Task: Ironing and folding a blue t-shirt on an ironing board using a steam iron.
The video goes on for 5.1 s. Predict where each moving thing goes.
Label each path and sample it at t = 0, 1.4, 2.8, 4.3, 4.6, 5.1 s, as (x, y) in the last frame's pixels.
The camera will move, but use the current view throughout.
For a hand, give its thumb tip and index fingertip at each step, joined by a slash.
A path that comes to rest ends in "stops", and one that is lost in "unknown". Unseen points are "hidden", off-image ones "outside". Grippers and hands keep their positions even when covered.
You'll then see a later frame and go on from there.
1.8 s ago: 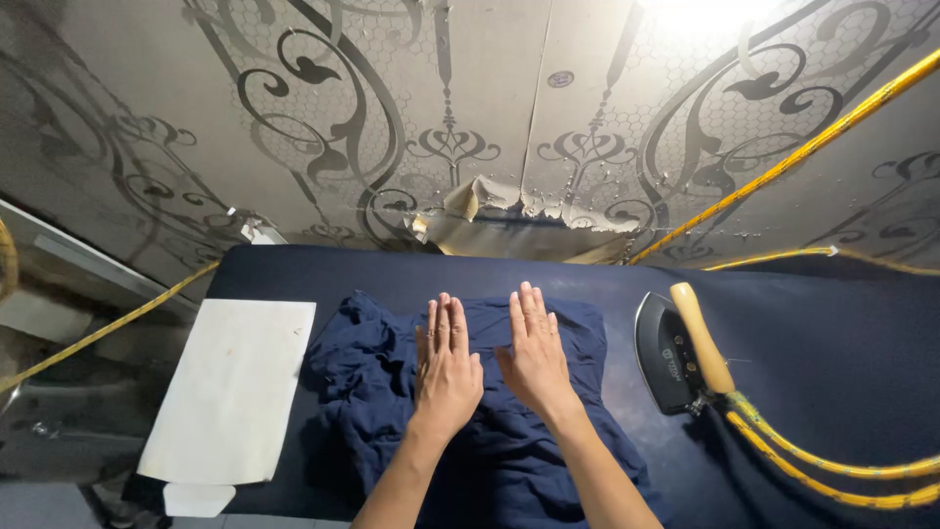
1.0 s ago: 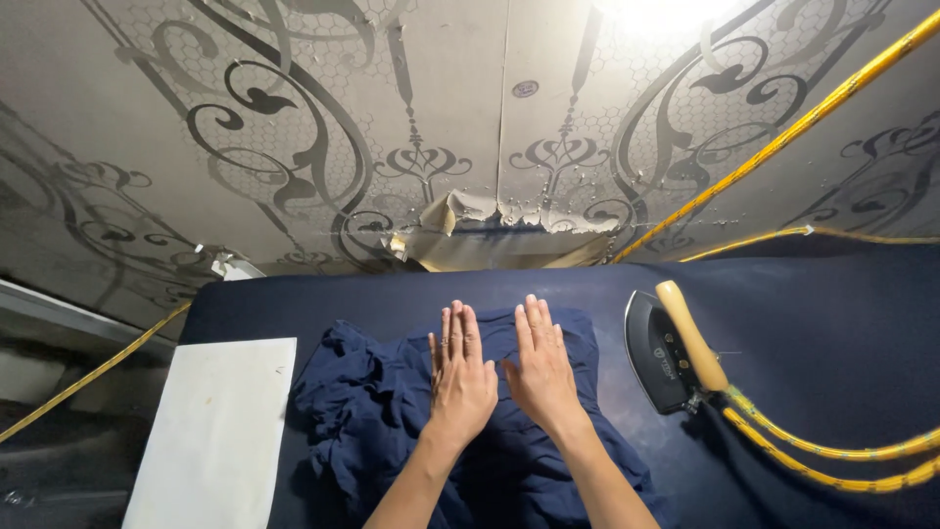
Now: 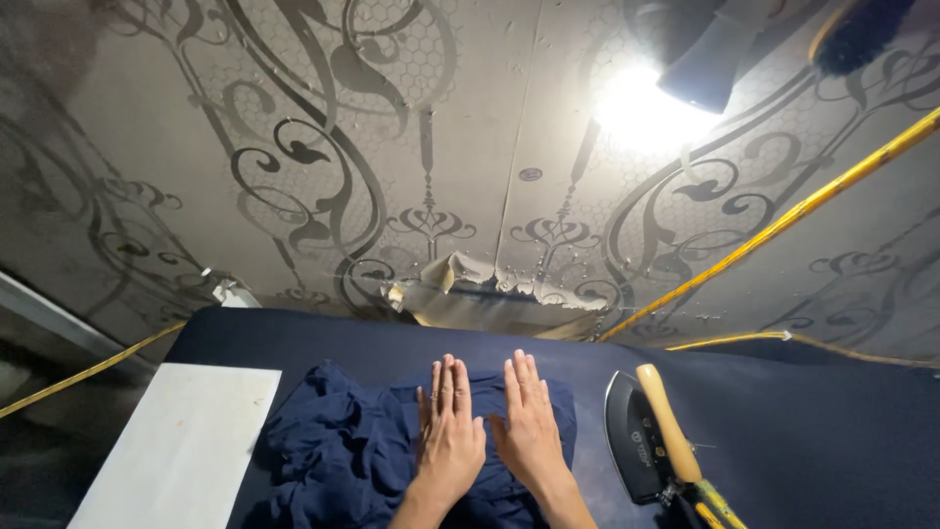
navy blue t-shirt: (419, 456) (419, 456) (437, 506) (476, 425) (490, 442) (465, 471)
steam iron with wooden handle: (649, 435) (649, 435) (624, 429) (612, 416) (698, 415) (728, 428)
left hand: (480, 420)/(453, 364) (447, 444)/(420, 384) (323, 441)/(307, 443) outside outside outside
right hand: (497, 420)/(511, 366) (574, 420)/(612, 376) (626, 408)/(649, 405) (577, 406)/(593, 401) (674, 403)/(699, 389) (726, 419)/(755, 421)

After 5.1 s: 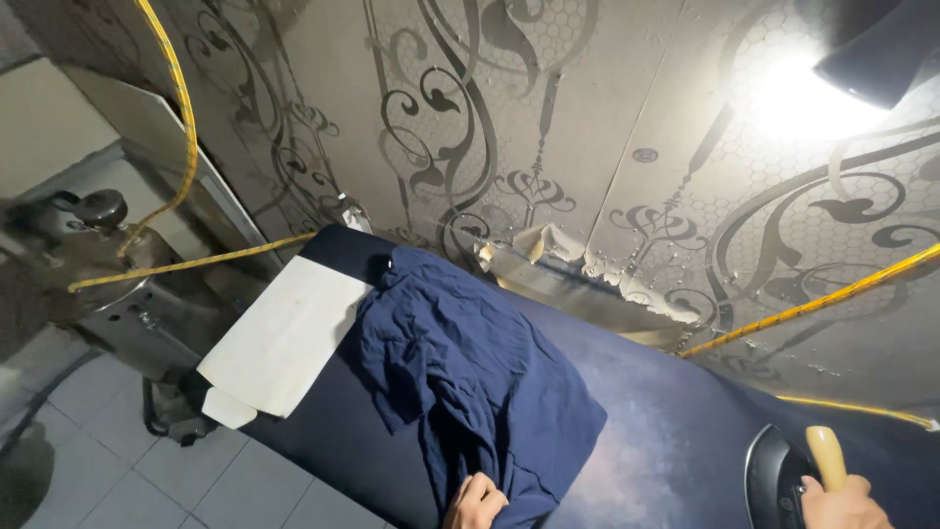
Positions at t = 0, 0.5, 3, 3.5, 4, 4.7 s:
navy blue t-shirt: (477, 385) (441, 345) (506, 340) (517, 338) (523, 281) (536, 363)
left hand: (505, 512)/(499, 506) (402, 355)/(406, 346) (420, 341)/(426, 328) (437, 291)/(444, 286) (306, 199)/(315, 200) unknown
right hand: (804, 486)/(843, 501) (556, 367)/(543, 347) unknown

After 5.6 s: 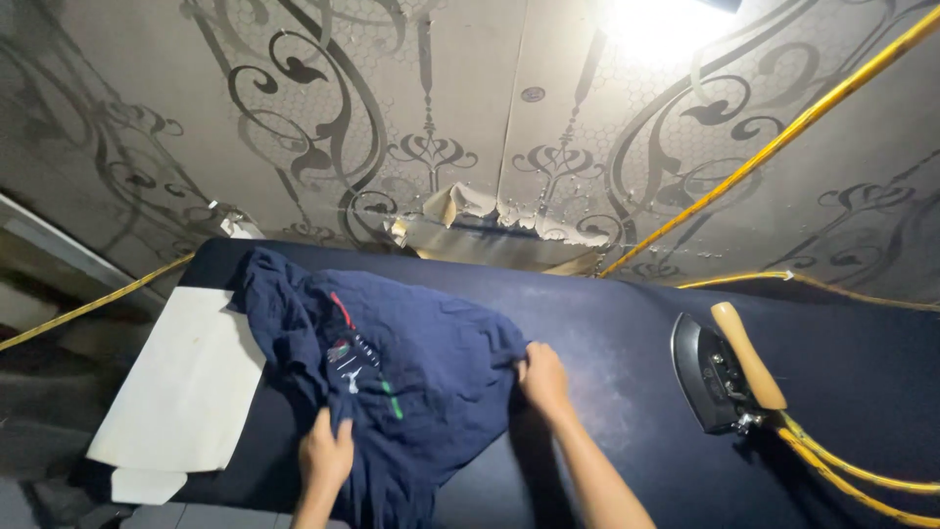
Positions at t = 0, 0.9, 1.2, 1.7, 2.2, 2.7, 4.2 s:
navy blue t-shirt: (397, 375) (447, 401) (465, 397) (482, 381) (482, 381) (477, 387) (485, 407)
steam iron with wooden handle: (723, 370) (723, 370) (723, 370) (723, 370) (723, 370) (723, 370) (713, 389)
left hand: (351, 416)/(331, 405) (338, 322)/(276, 328) (322, 283)/(312, 270) (370, 352)/(340, 349) (316, 363)/(306, 357) (316, 286)/(294, 286) (397, 305)/(386, 278)
right hand: (528, 353)/(540, 336) (605, 329)/(619, 322) (612, 304)/(622, 296) (610, 386)/(639, 375) (634, 433)/(639, 439) (658, 314)/(681, 316) (723, 399)/(740, 390)

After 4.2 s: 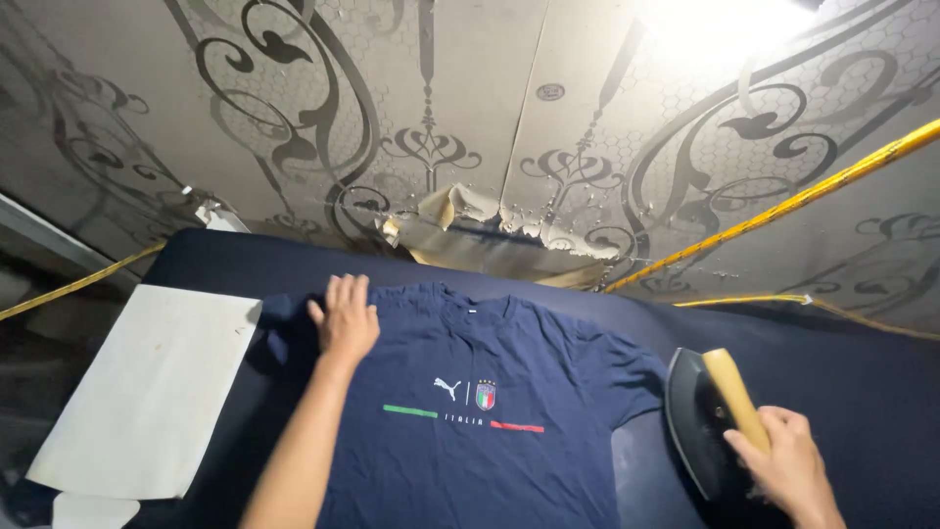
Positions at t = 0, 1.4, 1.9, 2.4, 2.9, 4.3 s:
navy blue t-shirt: (470, 426) (451, 395) (461, 391) (447, 402) (438, 388) (407, 367)
steam iron with wooden handle: (715, 426) (392, 371) (475, 404) (498, 404) (369, 338) (265, 313)
white folding board: (150, 394) (150, 394) (150, 394) (150, 394) (150, 394) (101, 415)
left hand: (380, 313)/(369, 284) (264, 291)/(258, 286) (250, 281)/(238, 283) (241, 287)/(227, 286) (247, 288)/(235, 287) (188, 397)/(154, 389)
right hand: (725, 433)/(743, 424) (408, 361)/(406, 342) (494, 391)/(488, 371) (519, 398)/(520, 381) (382, 321)/(383, 315) (243, 309)/(264, 290)

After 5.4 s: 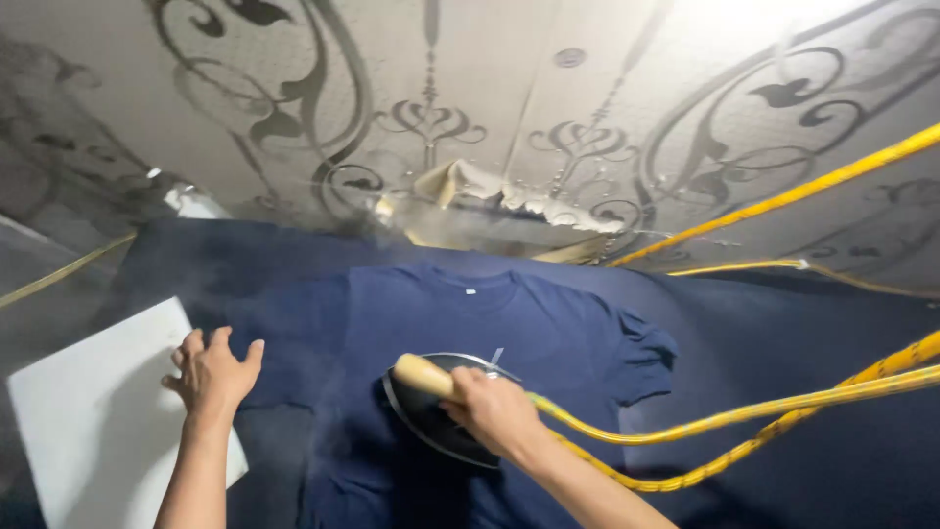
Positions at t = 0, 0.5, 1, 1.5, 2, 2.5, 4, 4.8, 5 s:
navy blue t-shirt: (463, 397) (495, 406) (433, 419) (426, 428) (425, 429) (403, 395) (396, 413) (396, 416) (397, 425)
steam iron with wooden handle: (452, 404) (592, 335) (647, 405) (740, 393) (740, 393) (740, 393) (536, 323) (702, 357) (704, 362)
left hand: (261, 340)/(229, 326) (325, 268)/(312, 262) (189, 282)/(177, 286) (540, 292)/(521, 286) (543, 267)/(543, 262) (555, 288)/(562, 264) (339, 289)/(325, 279) (242, 401)/(209, 398) (226, 374)/(207, 375)
right hand: (448, 394)/(466, 379) (585, 313)/(605, 320) (656, 393)/(677, 380) (678, 352)/(719, 331) (560, 341)/(569, 341) (587, 350)/(597, 336) (533, 300)/(531, 293) (681, 340)/(715, 342) (535, 339)/(567, 321)

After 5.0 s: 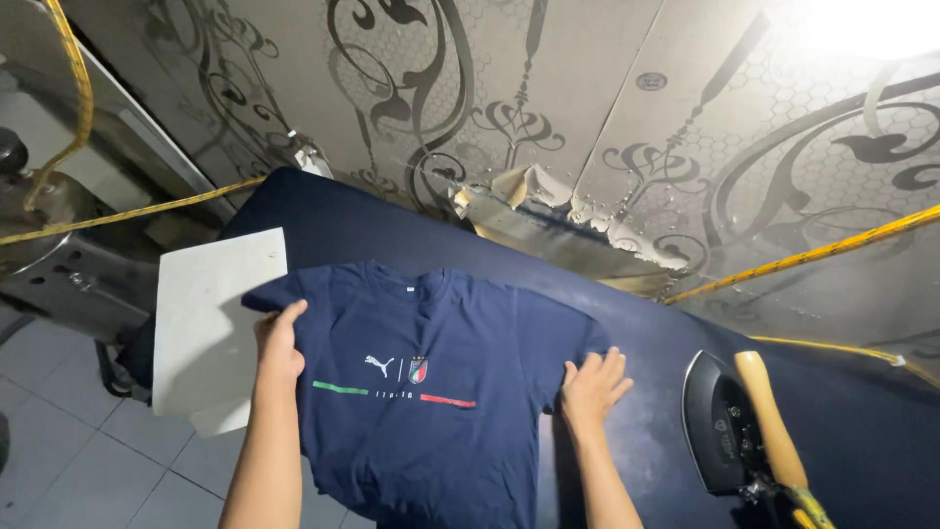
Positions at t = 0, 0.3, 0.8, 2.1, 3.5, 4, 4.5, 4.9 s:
navy blue t-shirt: (426, 397) (462, 358) (478, 344) (485, 373) stops
steam iron with wooden handle: (737, 426) (737, 426) (737, 426) (737, 426) (620, 405) (373, 375) (738, 441) (753, 444)
left hand: (305, 311)/(292, 308) (301, 229)/(275, 213) (376, 232)/(360, 227) (342, 409)/(324, 392) unknown
right hand: (573, 362)/(608, 354) (693, 269)/(707, 265) (613, 311)/(627, 310) outside (631, 410)/(650, 396) (369, 381)/(380, 362) (730, 447)/(778, 456) (657, 340)/(693, 345)

